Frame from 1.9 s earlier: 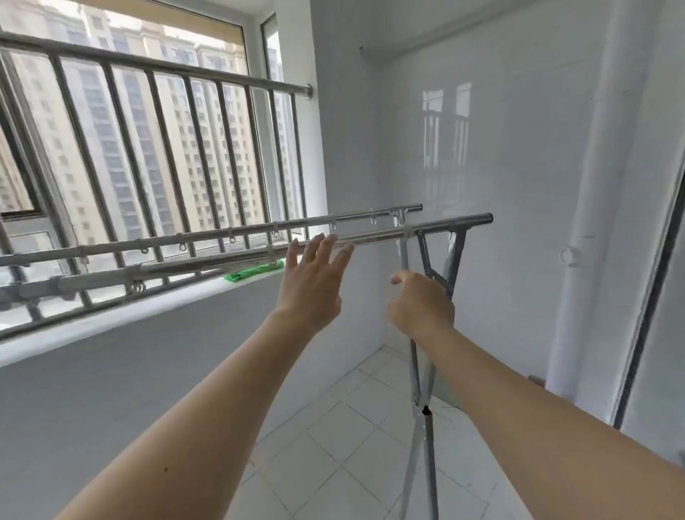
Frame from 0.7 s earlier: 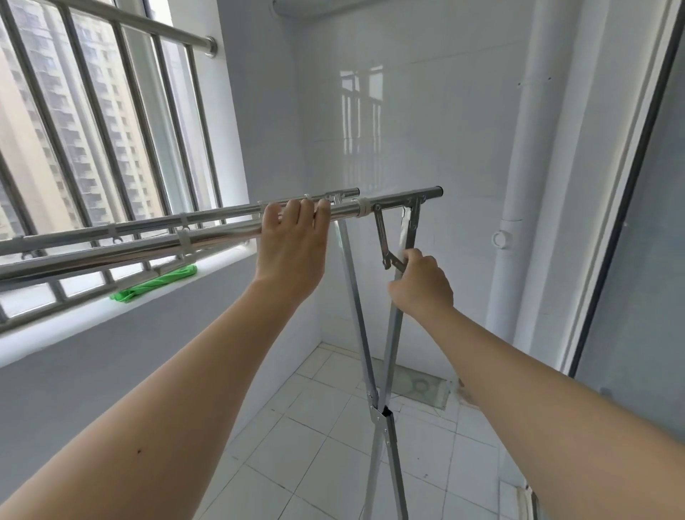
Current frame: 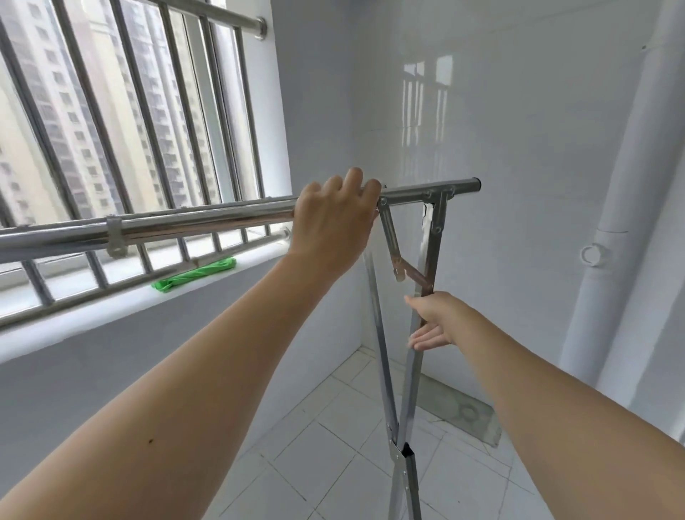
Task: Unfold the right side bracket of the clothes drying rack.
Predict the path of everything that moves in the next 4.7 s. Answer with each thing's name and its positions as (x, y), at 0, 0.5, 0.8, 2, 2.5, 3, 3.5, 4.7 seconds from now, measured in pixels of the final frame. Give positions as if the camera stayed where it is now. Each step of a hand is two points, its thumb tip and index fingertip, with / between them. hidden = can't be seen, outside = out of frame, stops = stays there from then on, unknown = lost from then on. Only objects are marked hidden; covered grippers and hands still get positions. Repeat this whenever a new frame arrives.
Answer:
metal folding clothes drying rack: (241, 218) (230, 199) (215, 198) (239, 201) (255, 194) (283, 184) (343, 233) (358, 236)
left hand: (369, 203)/(364, 189) (331, 184)/(325, 171) (317, 181)/(302, 168) (316, 180)/(303, 180) (315, 188)/(319, 177) (331, 251)/(331, 243) (327, 257)/(331, 247) (333, 273)/(337, 261)
right hand: (405, 294)/(416, 319) (367, 253)/(379, 270) (342, 236)/(352, 245) (339, 217)/(338, 214) (341, 219)/(340, 221) (350, 246)/(348, 242) (342, 256)/(336, 255) (357, 263)/(356, 266)

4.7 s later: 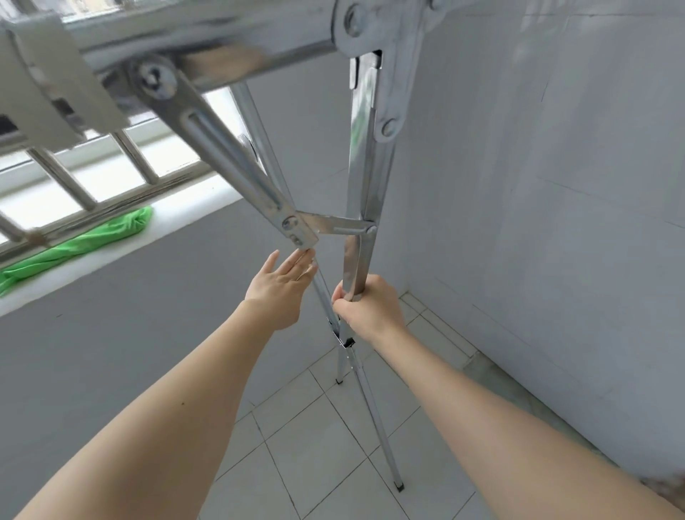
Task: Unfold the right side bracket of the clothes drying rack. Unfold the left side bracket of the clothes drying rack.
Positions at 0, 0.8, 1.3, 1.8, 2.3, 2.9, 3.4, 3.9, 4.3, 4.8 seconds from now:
metal folding clothes drying rack: (362, 204) (413, 222) (412, 224) (176, 103) (143, 147) outside outside outside outside outside
left hand: (296, 294)/(315, 257) (308, 298)/(320, 259) (320, 327)/(331, 277) (286, 309)/(294, 268) (254, 327)/(260, 288) (124, 427)/(124, 368) outside unknown
right hand: (342, 298)/(342, 303) (371, 311)/(394, 331) (359, 323)/(371, 337) (338, 261)/(338, 266) (340, 268)/(345, 271) (188, 365)/(202, 385) outside unknown

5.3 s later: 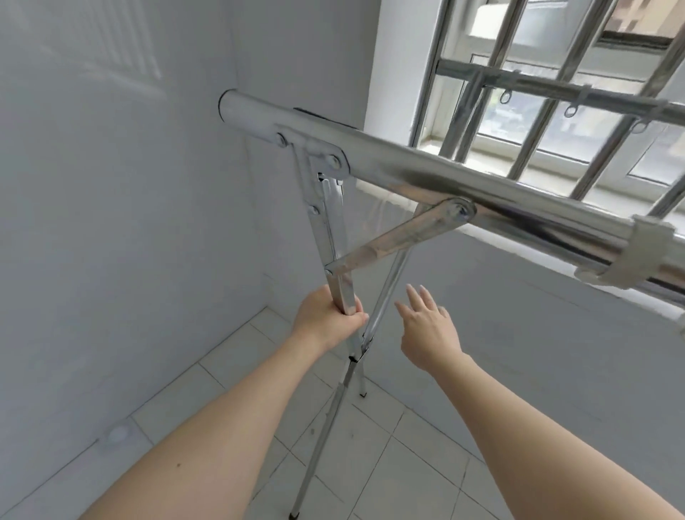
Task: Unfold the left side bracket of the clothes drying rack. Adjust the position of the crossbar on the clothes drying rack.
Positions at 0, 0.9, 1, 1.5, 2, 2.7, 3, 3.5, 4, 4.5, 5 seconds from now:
metal folding clothes drying rack: (471, 198) (385, 189) (386, 187) (448, 180) (498, 229) (633, 241) (633, 241) (633, 241) hidden hidden hidden
left hand: (362, 313)/(355, 323) (333, 327)/(338, 323) (335, 324)/(340, 321) (337, 317)/(340, 317) (296, 291)/(293, 289) (387, 350)/(386, 343) (610, 501)/(595, 483) unknown
right hand: (412, 328)/(399, 296) (387, 323)/(368, 287) (387, 322)/(368, 286) (391, 316)/(383, 279) (425, 325)/(417, 288) (533, 429)/(511, 363) outside unknown

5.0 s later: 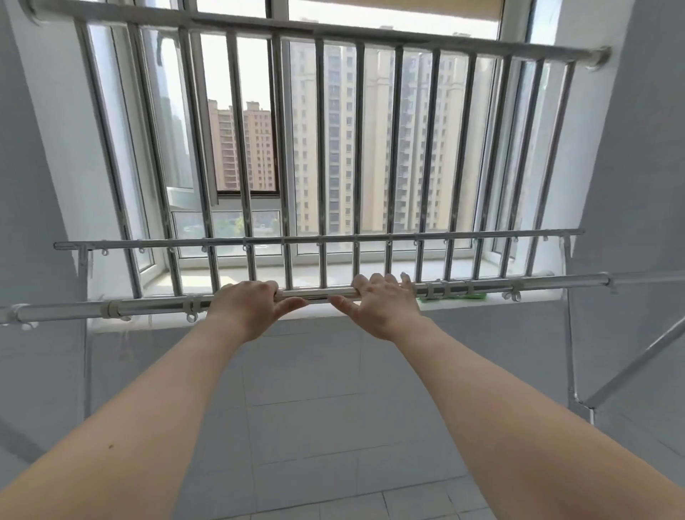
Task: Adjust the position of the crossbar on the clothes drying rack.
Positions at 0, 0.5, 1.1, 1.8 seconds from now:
metal folding clothes drying rack: (319, 295) (313, 296) (306, 297) (306, 301)
left hand: (305, 299)/(271, 307) (288, 282)/(258, 301) (252, 303)/(234, 304) (246, 319)/(233, 288)
right hand: (333, 295)/(357, 290) (342, 283)/(360, 289) (374, 297)/(378, 292) (379, 311)/(364, 276)

